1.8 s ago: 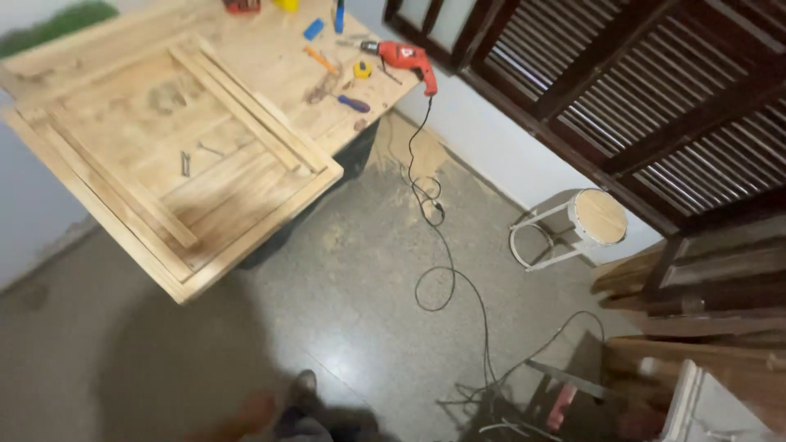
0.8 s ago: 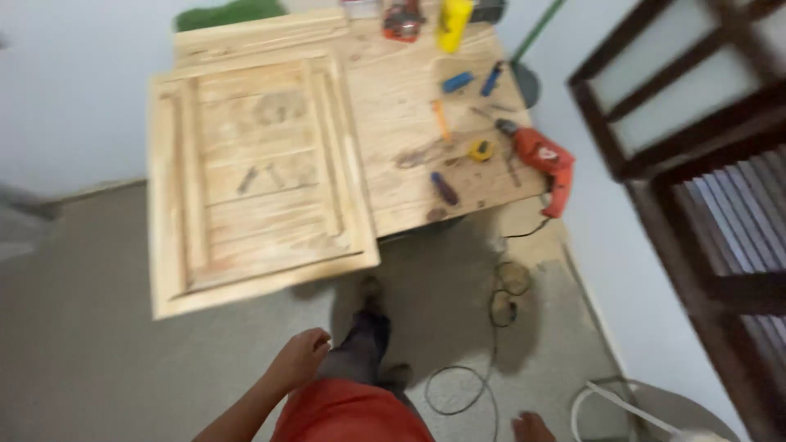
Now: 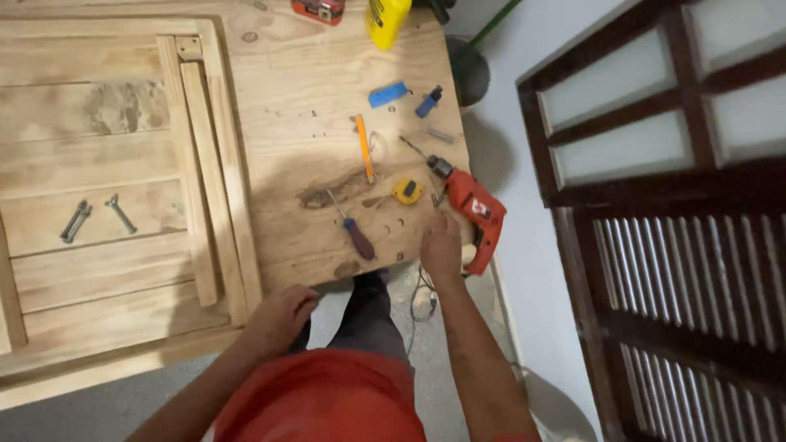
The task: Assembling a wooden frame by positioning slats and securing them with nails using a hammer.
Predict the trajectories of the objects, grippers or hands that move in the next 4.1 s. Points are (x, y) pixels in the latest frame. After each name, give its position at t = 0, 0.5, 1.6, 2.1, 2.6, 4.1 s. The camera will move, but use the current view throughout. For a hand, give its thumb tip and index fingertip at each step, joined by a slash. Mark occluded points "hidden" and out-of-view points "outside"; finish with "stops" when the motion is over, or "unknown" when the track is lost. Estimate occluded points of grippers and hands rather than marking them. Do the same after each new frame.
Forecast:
red corded drill: (474, 205) (474, 205) (479, 189) (479, 199) stops
flat blue plastic block: (387, 95) (387, 95) (387, 95) (387, 95) (387, 95) (368, 62)
blue drill guide with dark tip: (429, 102) (429, 102) (429, 102) (429, 102) (429, 102) (389, 67)
dark metal T-shaped chuck key: (436, 203) (449, 221) (428, 217) (405, 246) hidden (394, 258)
left hand: (319, 305)/(322, 297) (431, 227)/(426, 227) (422, 228)/(416, 232) (393, 251)/(389, 252) (412, 210)/(413, 192) (358, 73)/(356, 59)
right hand: (428, 231)/(437, 212) (456, 223)/(458, 212) (477, 200)/(497, 173) (440, 209)/(438, 194) (434, 184)/(432, 182) (396, 85)/(399, 76)

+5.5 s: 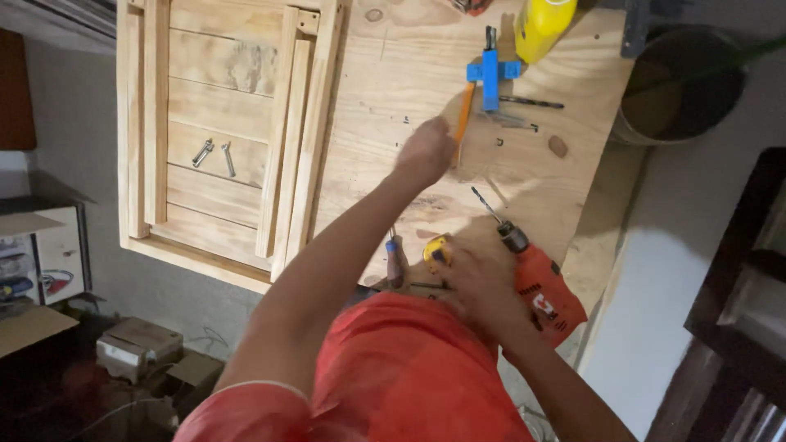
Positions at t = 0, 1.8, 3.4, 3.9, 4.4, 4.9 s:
wooden slatted frame: (224, 135) (201, 145) (213, 134) (232, 168) (245, 148) (251, 143)
yellow tape measure: (436, 253) hidden (479, 236) stops
left hand: (457, 146)/(449, 133) (271, 193)/(248, 176) (221, 254)/(231, 261) (278, 294)/(279, 302) (256, 269)/(272, 276) (258, 274)/(259, 270)
right hand: (444, 297)/(443, 273) (293, 94)/(309, 68) (337, 323)/(342, 321) (275, 265)/(267, 238) (326, 275)/(318, 243) (369, 316)/(369, 305)

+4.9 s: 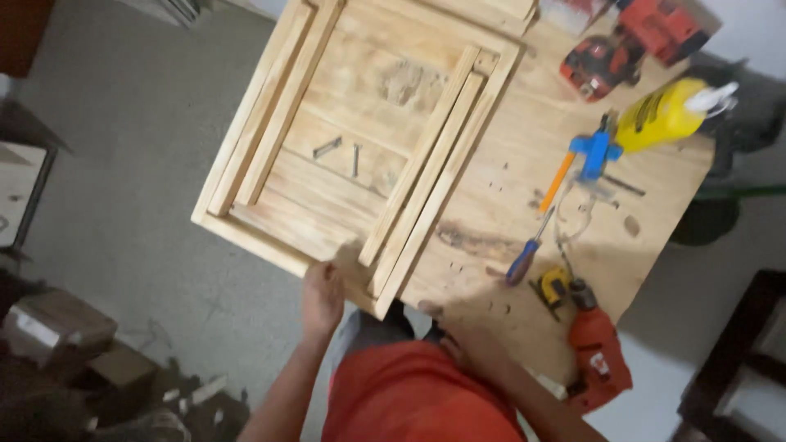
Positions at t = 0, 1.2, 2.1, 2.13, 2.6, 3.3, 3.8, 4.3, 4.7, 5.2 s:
wooden slatted frame: (356, 141) (334, 143) stops
left hand: (334, 269)/(333, 265) (360, 283)/(364, 277) (364, 282)/(371, 272) (365, 283)/(372, 270) (368, 290)/(372, 266) (395, 242)/(401, 229) (359, 285)/(366, 281) stops
right hand: (440, 338)/(437, 327) (401, 375)/(413, 368) (402, 383)/(414, 375) (402, 383)/(415, 376) (401, 381)/(412, 374) (403, 382)/(416, 376) (389, 321)/(401, 309) (382, 305)/(392, 292) (382, 305)/(392, 296) (369, 307)/(386, 300)

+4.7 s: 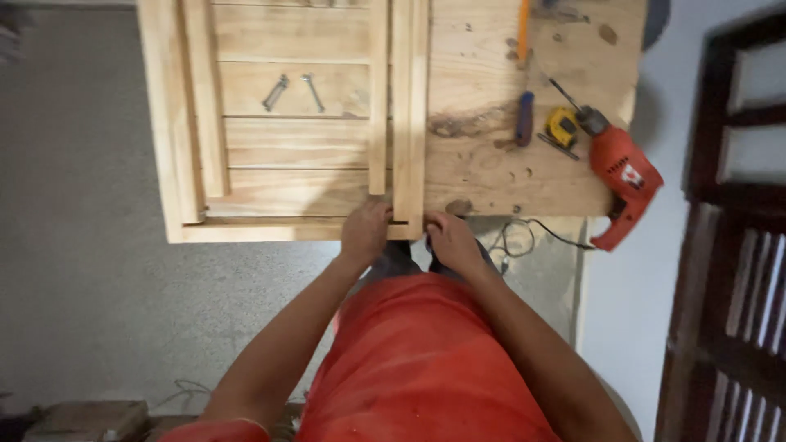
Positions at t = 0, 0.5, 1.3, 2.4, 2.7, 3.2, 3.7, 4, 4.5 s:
small metal bolt: hidden hidden hidden hidden hidden hidden hidden (349, 228) (425, 234)
left hand: (393, 213)/(389, 210) (395, 214)/(390, 210) (391, 216)/(387, 215) (380, 218)/(382, 212) (372, 221)/(374, 214) (385, 219)/(386, 217) (357, 225)/(359, 215) (340, 222)/(346, 214) (425, 239)/(421, 231)
right hand: (422, 223)/(425, 213) (410, 232)/(420, 219) (422, 220)/(392, 204) (400, 211)/(391, 204) (399, 209)/(390, 203) (399, 208)/(392, 203) (406, 210)/(392, 200) (417, 212)/(390, 199) (425, 243)/(425, 234)

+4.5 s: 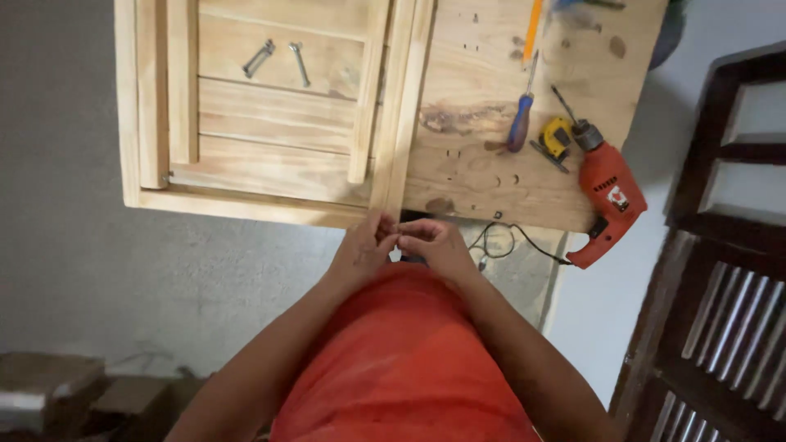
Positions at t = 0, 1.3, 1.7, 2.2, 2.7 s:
small metal bolt: (398, 232) (439, 206) (413, 207) (407, 208) hidden
left hand: (398, 238)/(394, 228) (394, 217)/(380, 186) (390, 218)/(377, 186) (393, 217)/(377, 193) (389, 218)/(376, 193)
right hand: (397, 242)/(399, 232) (443, 209)/(440, 203) (410, 212)/(411, 208) (405, 210)/(401, 206) (400, 207)/(399, 209)

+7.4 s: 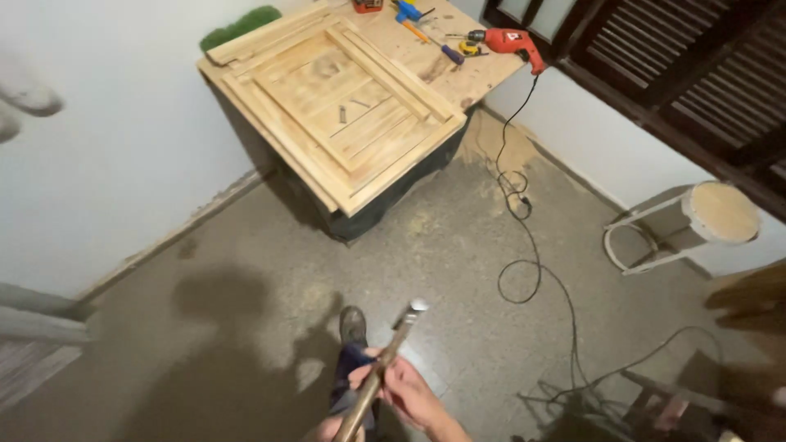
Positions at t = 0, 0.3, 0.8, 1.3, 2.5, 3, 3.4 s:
claw hammer: (387, 356) (514, 307) (572, 219) (569, 166) (563, 161) stops
left hand: (357, 421)/(358, 440) (469, 336)/(456, 344) (500, 183)/(498, 191) (520, 155)/(506, 157) (518, 161)/(496, 159) stops
right hand: (383, 371)/(364, 354) (502, 302)/(506, 306) (566, 212)/(563, 223) (566, 160)/(555, 159) (557, 155)/(552, 155) stops

